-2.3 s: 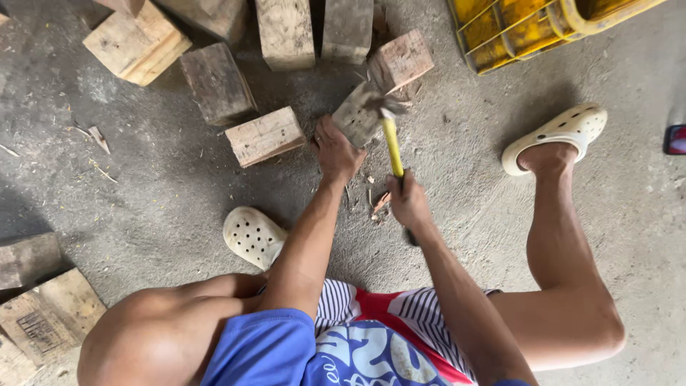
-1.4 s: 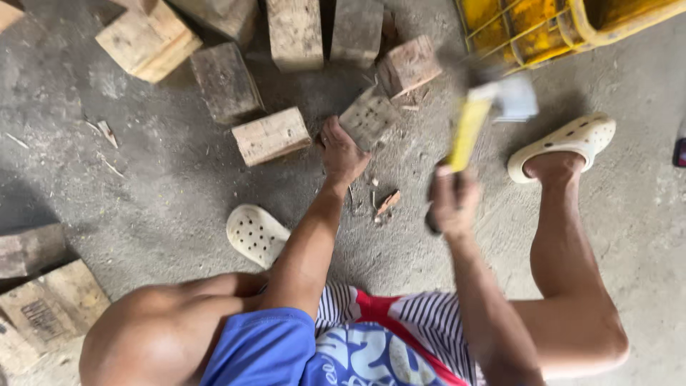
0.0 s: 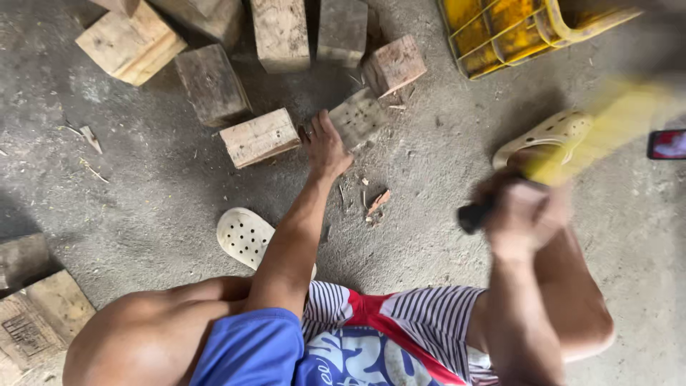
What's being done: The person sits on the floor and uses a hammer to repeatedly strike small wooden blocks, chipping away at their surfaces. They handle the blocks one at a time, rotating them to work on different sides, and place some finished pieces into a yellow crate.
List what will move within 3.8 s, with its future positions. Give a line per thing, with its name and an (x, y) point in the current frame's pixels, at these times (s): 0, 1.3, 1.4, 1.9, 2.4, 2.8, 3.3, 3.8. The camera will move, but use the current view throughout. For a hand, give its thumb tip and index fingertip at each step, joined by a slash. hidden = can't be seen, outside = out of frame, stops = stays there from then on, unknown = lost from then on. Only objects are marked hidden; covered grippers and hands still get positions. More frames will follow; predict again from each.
yellow-handled claw hammer: (573, 150) (414, 178) (416, 195) (423, 218) (424, 221) (426, 219) (443, 198) (392, 178)
weathered grey wooden block: (357, 118) (349, 123) (348, 119) (372, 163) (357, 134) (348, 145) (356, 127) (356, 130)
left hand: (352, 154)/(322, 112) (341, 152)/(317, 106) (346, 155)/(315, 106) (363, 188)/(351, 152) (343, 168)/(343, 140) (339, 178)/(325, 137) (355, 163)/(322, 120) (358, 161)/(322, 117)
right hand: (510, 182)/(502, 165) (407, 208)/(413, 207) (409, 223)/(416, 214) (421, 245)/(427, 227) (424, 247)/(428, 230) (423, 244)/(429, 231) (432, 224)/(439, 209) (388, 197)/(393, 198)

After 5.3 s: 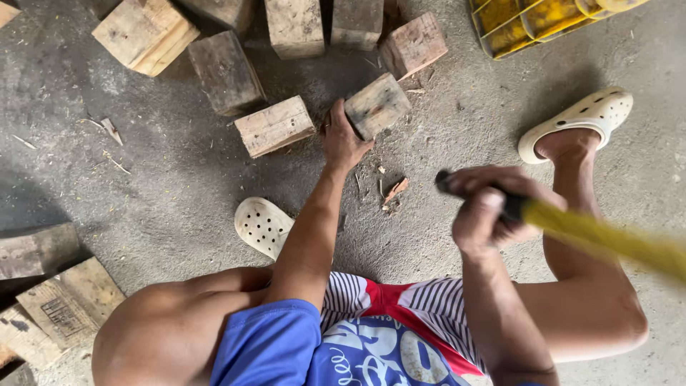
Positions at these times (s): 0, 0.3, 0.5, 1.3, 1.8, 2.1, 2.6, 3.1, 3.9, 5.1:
yellow-handled claw hammer: (600, 236) (395, 164) (448, 152) (500, 164) (432, 143) (514, 244) (572, 216) (455, 162) (612, 280) (399, 143)
weathered grey wooden block: (377, 106) (376, 106) (374, 110) (376, 109) (377, 99) (376, 108) (376, 110) (378, 104) (372, 106) (361, 98)
left hand: (377, 144)/(340, 99) (375, 141)/(338, 98) (371, 145)/(338, 99) (371, 146)/(340, 99) (371, 143)/(341, 97) (371, 145)/(341, 98) (371, 144)/(339, 99) (374, 143)/(340, 96) (367, 144)/(333, 103) (360, 137)/(326, 96)
right hand: (489, 195)/(490, 188) (403, 184)/(406, 187) (425, 175)/(428, 178) (448, 170)/(441, 174) (413, 171)/(418, 178) (439, 186)/(434, 187) (485, 188)/(482, 182) (419, 179)/(419, 179) (519, 201)/(509, 191) (393, 161)/(399, 159)

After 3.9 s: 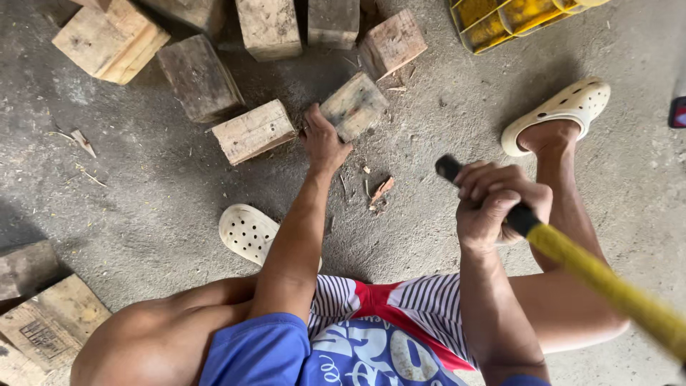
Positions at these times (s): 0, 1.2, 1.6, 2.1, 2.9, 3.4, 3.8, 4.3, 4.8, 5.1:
yellow-handled claw hammer: (595, 277) (382, 143) (422, 192) (416, 196) (562, 182) (427, 145) (399, 153) (399, 147) (400, 143) (441, 115)
weathered grey wooden block: (354, 106) (342, 99) (353, 103) (358, 98) (361, 101) (367, 104) (363, 109) (363, 105) (362, 106) (365, 97)
left hand: (352, 145)/(314, 105) (344, 139)/(307, 99) (350, 142)/(313, 86) (356, 132)/(339, 73) (367, 132)/(330, 88) stops
right hand: (501, 201)/(491, 191) (378, 162)/(384, 160) (417, 216)/(425, 209) (414, 219)/(421, 215) (471, 194)/(503, 184) (413, 177)/(413, 166) (398, 164)/(404, 166) (399, 157)/(407, 162) (400, 154)/(409, 156) (417, 144)/(420, 143)

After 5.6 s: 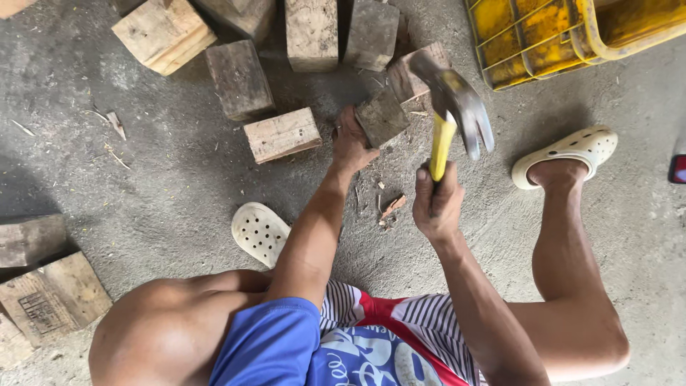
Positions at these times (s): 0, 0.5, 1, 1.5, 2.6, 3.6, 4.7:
yellow-handled claw hammer: (441, 152) (428, 161) (438, 163) (447, 168) (417, 191) (421, 212) (421, 212)
weathered grey wooden block: (381, 119) (380, 118) (379, 116) (377, 116) (372, 113) (333, 90) (331, 102)
left hand: (381, 150)/(349, 103) (380, 147)/(350, 103) (378, 151)/(350, 103) (378, 151)/(347, 103) (375, 147)/(351, 100) (331, 123)/(324, 53) (328, 128)/(327, 67)
right hand: (422, 173)/(424, 176) (414, 180)/(417, 184) (421, 182)/(425, 184) (428, 188)/(429, 192) (413, 203)/(412, 212) (515, 115)/(519, 106) outside

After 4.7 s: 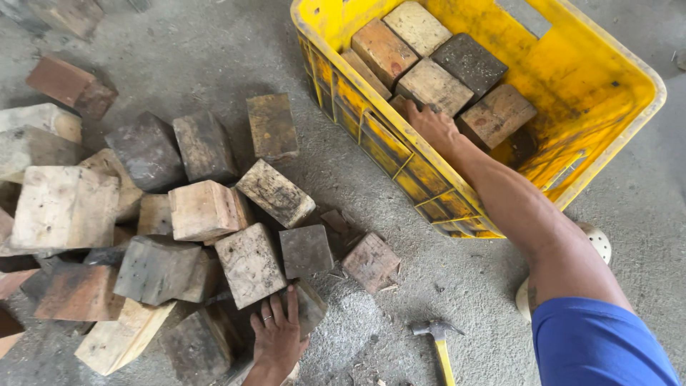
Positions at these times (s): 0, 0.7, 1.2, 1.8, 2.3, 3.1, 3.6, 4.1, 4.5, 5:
dark wooden block with nails: (405, 109) (425, 121) (481, 140) (390, 357) (376, 337) stops
large pale wooden block: (433, 88) (433, 88) (433, 88) (433, 88) (433, 88) (433, 88) (431, 97) (474, 120) outside (462, 326)
left hand: (309, 345)/(286, 288) (309, 346)/(288, 290) (310, 343)/(290, 286) (310, 352)/(290, 292) (304, 340)/(290, 280) (309, 340)/(289, 281) (312, 337)/(292, 279) (313, 330)/(297, 273) (315, 324)/(299, 271) (304, 332)/(285, 285)
right hand: (411, 126)/(411, 100) (428, 139)/(432, 101) (496, 142)/(519, 81) (428, 364)/(416, 314) (420, 330)/(417, 302) (464, 152)/(473, 139) (429, 133)/(452, 83) (472, 121)/(504, 63) (618, 379)/(587, 309) (472, 309)/(469, 299)

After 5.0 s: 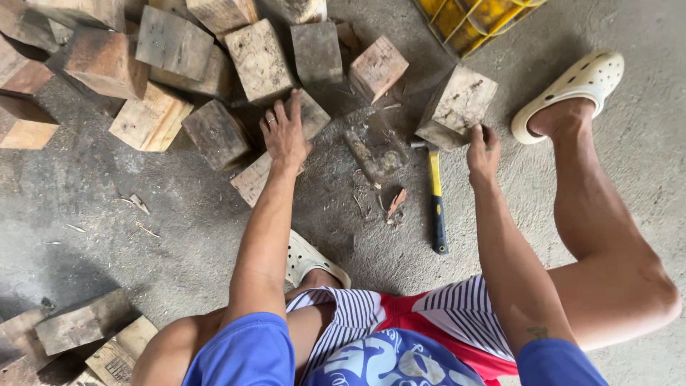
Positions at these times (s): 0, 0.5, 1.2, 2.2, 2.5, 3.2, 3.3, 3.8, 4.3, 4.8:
yellow-handled claw hammer: (436, 189) (427, 184) (435, 186) (445, 173) (450, 167) stops
dark wooden block with nails: (375, 148) (375, 148) (370, 133) (268, 34) (238, 30) (287, 27) (290, 28) (278, 30) (263, 29) (279, 31)
large pale wooden block: (458, 106) (452, 103) (452, 103) (452, 103) (452, 103) (462, 94) (466, 94) (498, 82) stops
small pinkish wooden block: (378, 69) (378, 69) (378, 69) (378, 69) (378, 69) (378, 69) (378, 69) (378, 69) (391, 77) (407, 90)
left hand: (310, 147)/(291, 90) (361, 180)/(342, 112) (349, 139)/(346, 109) (223, 74)/(243, 39) (202, 77)/(223, 44) (249, 61)/(263, 39) (255, 62)/(263, 38) (241, 64)/(252, 43) (232, 68)/(239, 44) (245, 68)/(250, 46)
right hand: (477, 129)/(476, 126) (421, 211)/(438, 186) (436, 214)/(439, 199) (407, 135)/(465, 109) (359, 160)/(363, 129) (431, 119)/(481, 89) (448, 107)/(495, 85) (441, 97)/(487, 69) (381, 114)/(416, 61) (327, 131)/(303, 88)

